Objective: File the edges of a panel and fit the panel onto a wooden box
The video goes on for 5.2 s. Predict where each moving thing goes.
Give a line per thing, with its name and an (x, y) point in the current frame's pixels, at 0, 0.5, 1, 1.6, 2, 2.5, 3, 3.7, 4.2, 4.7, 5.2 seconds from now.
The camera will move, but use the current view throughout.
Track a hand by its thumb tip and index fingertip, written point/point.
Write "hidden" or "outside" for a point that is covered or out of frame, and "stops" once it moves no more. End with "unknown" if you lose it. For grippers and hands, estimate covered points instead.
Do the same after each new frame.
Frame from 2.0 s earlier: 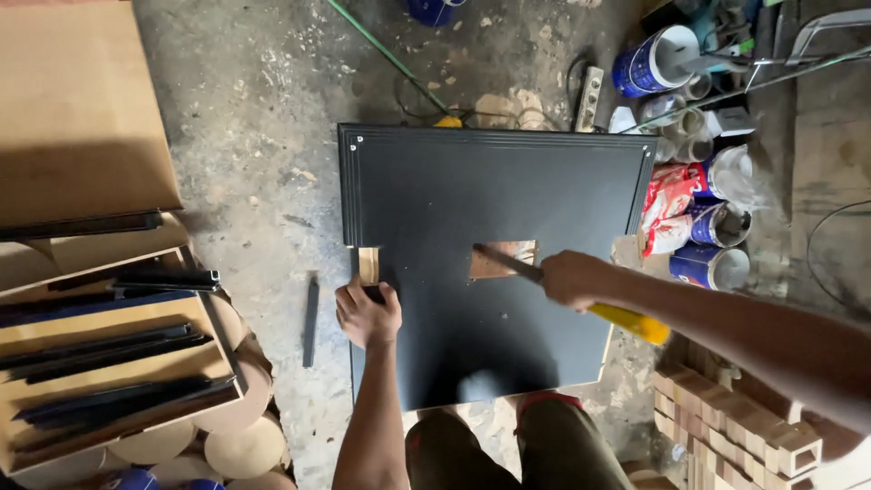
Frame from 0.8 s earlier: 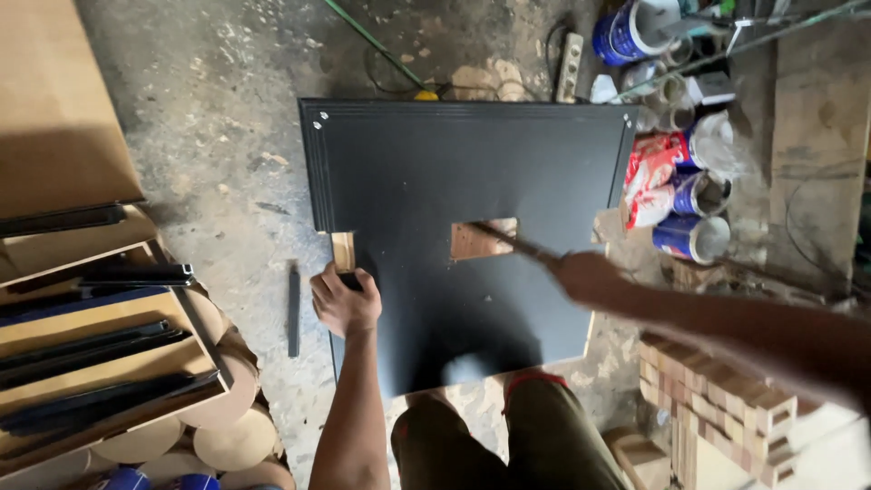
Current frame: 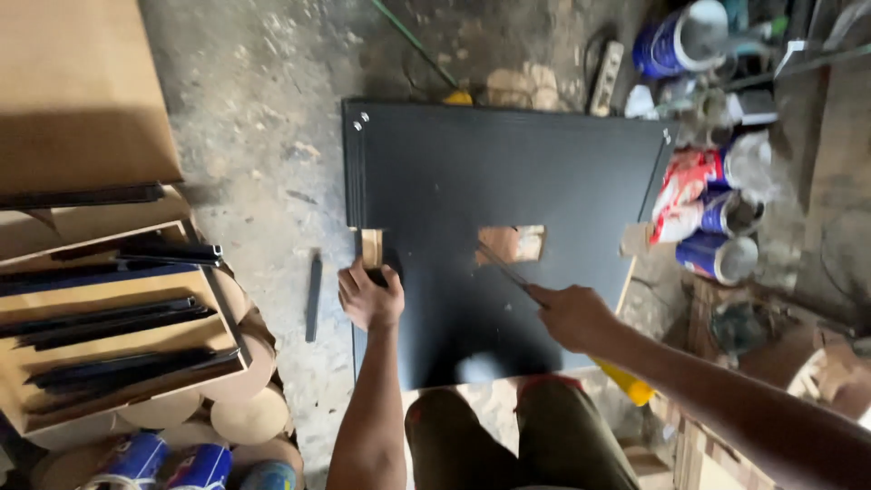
metal file with yellow handle: (558, 312) (556, 284) (562, 289) (509, 299) (510, 308) (505, 285) (588, 363) (662, 378) (667, 381) (678, 377) (665, 402)
left hand: (386, 275)/(363, 264) (387, 272)/(363, 265) (387, 273)/(364, 264) (389, 275)/(364, 264) (390, 275)/(366, 265) (390, 276)/(366, 266) (453, 284)/(427, 255) (565, 288)/(547, 255) (522, 235)/(511, 233) (573, 299)/(563, 296) (525, 159)/(493, 101)
right hand: (542, 315)/(529, 296) (548, 287)/(549, 280) (545, 289)/(541, 276) (491, 283)/(489, 281) (493, 280)/(493, 275) (479, 269)/(479, 270) (589, 356)/(573, 338) (681, 402)/(665, 380) (684, 400)/(665, 376) (689, 390)/(681, 367) (660, 414)/(654, 402)

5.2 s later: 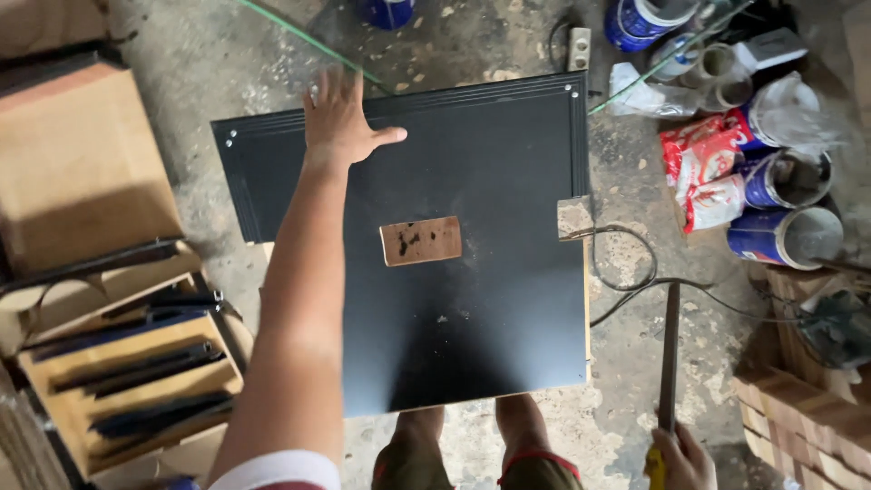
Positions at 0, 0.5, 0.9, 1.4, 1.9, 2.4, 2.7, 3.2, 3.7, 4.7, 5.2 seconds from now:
metal file with yellow handle: (666, 415) outside (593, 420) outside outside outside outside outside outside outside outside
wooden box with black side panels: (419, 245) (435, 298) (441, 374) (439, 421) (503, 440) (538, 450) (561, 439) (584, 475) outside outside outside
left hand: (405, 140)/(360, 89) (428, 231)/(386, 186) (419, 387)/(394, 352) outside outside outside outside outside outside outside (501, 453)/(484, 452)
right hand: (656, 431)/(655, 417) outside (572, 413)/(595, 386) outside outside outside outside outside outside outside outside

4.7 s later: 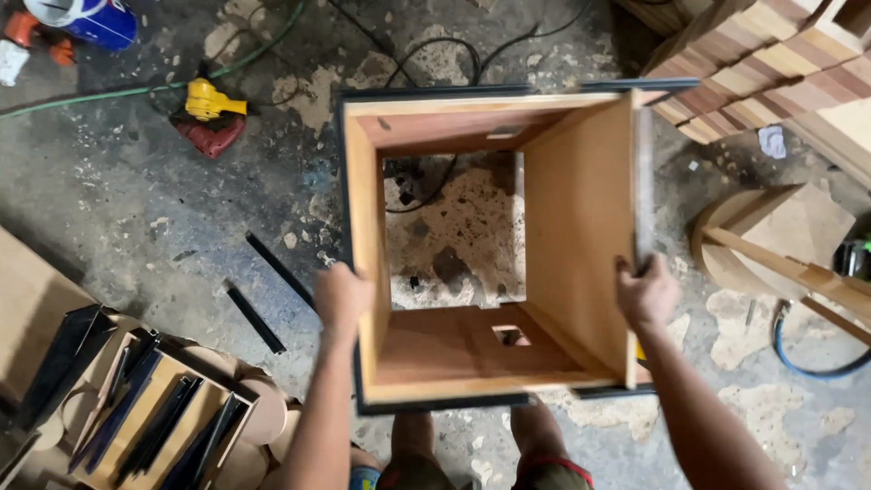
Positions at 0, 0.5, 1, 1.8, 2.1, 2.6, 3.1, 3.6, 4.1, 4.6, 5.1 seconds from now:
metal file with yellow handle: (642, 245) (602, 244) (599, 253) (539, 270) (409, 267) (403, 283) (498, 308) (537, 328) (557, 331) (411, 265) (165, 247)
wooden box with black side panels: (490, 245) (452, 245) (452, 244) (380, 252) (279, 258) (252, 272) (236, 268) (185, 265) (151, 257) (68, 267) outside
left hand: (359, 269)/(354, 281) (330, 259)/(326, 272) (332, 287)/(329, 295) (281, 306)/(278, 311) (251, 311)/(244, 306) (201, 319)/(203, 307) (124, 292)/(104, 321) (352, 262)/(319, 221) (265, 269)/(239, 219) outside outside
right hand: (618, 257)/(641, 268) (580, 258)/(600, 270) (576, 257)/(595, 271) (509, 284)/(530, 288) (373, 300)/(407, 295) (406, 313)/(415, 311) (497, 328)/(505, 327) (528, 348)/(529, 352) (547, 355)/(551, 360) (410, 291)/(420, 290) (178, 246)/(180, 240)

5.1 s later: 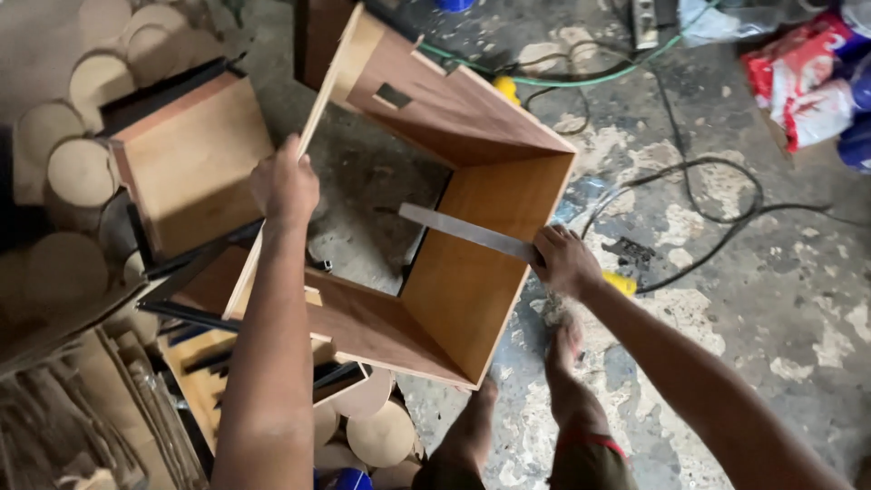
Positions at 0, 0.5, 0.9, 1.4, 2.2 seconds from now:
metal file with yellow handle: (517, 249) (521, 277) (471, 287) (397, 247) (371, 130)
wooden box with black side panels: (388, 218) (384, 207) (356, 130) (321, 75) (290, 26)
left hand: (303, 161)/(303, 156) (316, 138)/(321, 128) (321, 61)/(356, 48) outside outside
right hand: (533, 257)/(539, 253) (523, 284)/(527, 262) (488, 286)/(474, 271) (422, 251)/(418, 245) (388, 132)/(392, 132)

